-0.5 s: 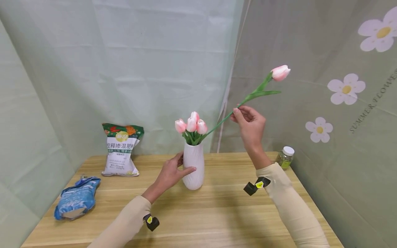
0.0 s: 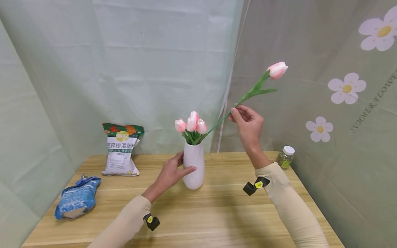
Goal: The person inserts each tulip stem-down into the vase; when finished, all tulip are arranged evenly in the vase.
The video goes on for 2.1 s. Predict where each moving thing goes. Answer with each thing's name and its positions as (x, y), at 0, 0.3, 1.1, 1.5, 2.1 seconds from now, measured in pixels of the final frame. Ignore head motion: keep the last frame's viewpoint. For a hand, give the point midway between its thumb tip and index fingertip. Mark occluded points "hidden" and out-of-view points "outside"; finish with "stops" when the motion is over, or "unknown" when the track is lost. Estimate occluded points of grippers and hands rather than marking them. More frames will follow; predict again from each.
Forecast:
pink tulip with green stem: (256, 90) (246, 93) (226, 111) (217, 116) hidden
right hand: (225, 107) (219, 112) (202, 129) (198, 133) unknown

